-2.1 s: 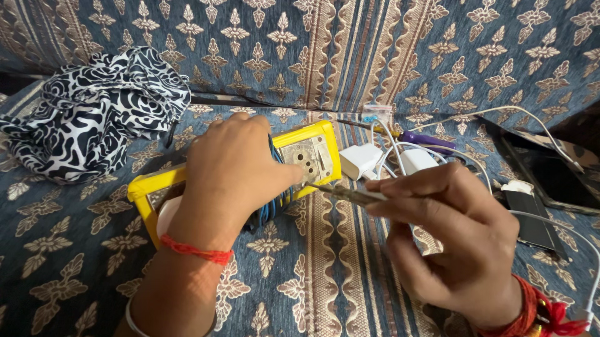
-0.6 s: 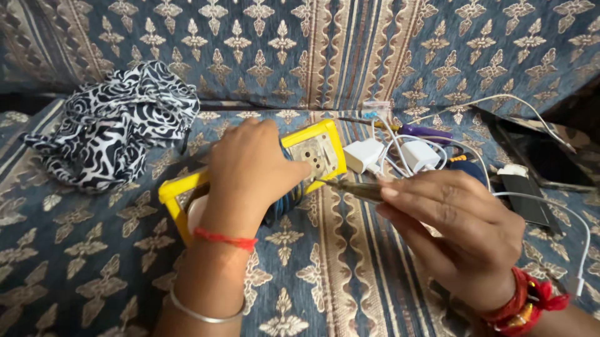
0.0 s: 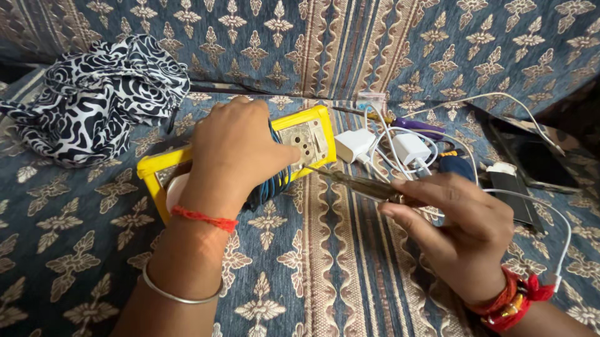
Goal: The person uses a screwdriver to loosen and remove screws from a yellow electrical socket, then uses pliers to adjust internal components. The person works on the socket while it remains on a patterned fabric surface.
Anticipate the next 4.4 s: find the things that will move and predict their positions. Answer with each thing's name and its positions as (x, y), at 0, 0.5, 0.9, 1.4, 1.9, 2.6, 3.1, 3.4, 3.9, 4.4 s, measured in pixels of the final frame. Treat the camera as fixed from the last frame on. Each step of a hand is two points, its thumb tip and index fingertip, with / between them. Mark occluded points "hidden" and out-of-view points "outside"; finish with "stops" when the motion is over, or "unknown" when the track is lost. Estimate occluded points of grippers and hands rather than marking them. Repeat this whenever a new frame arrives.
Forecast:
right hand: (385, 207)/(401, 179) (389, 217)/(383, 198) (396, 200)/(394, 183) (390, 209)/(391, 195) (385, 211)/(394, 183) (390, 211)/(388, 192) (399, 214)/(386, 204) (401, 218)/(379, 211) (390, 216)/(386, 200) (388, 208)/(385, 188)

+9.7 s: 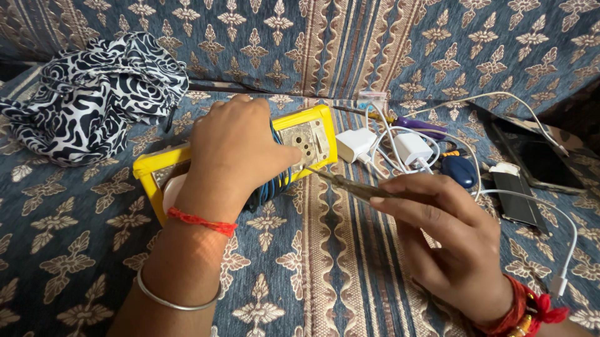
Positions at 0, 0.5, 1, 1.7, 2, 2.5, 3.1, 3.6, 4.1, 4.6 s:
right hand: (403, 214)/(380, 196) (401, 209)/(387, 194) (393, 226)/(370, 214) (376, 223)/(395, 191) (380, 225)/(388, 191) (387, 215)/(398, 179) (393, 217)/(398, 185) (388, 222)/(385, 187) (389, 213)/(388, 187) (390, 204)/(393, 178)

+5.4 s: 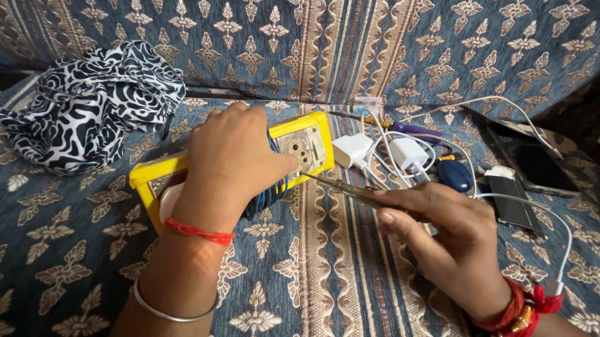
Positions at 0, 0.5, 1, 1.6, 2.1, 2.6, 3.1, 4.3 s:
right hand: (384, 215)/(382, 192) (395, 204)/(395, 183) (389, 212)/(386, 184) (398, 214)/(391, 181) (397, 206)/(389, 183) (384, 217)/(385, 182) (389, 223)/(381, 188) (394, 212)/(387, 187)

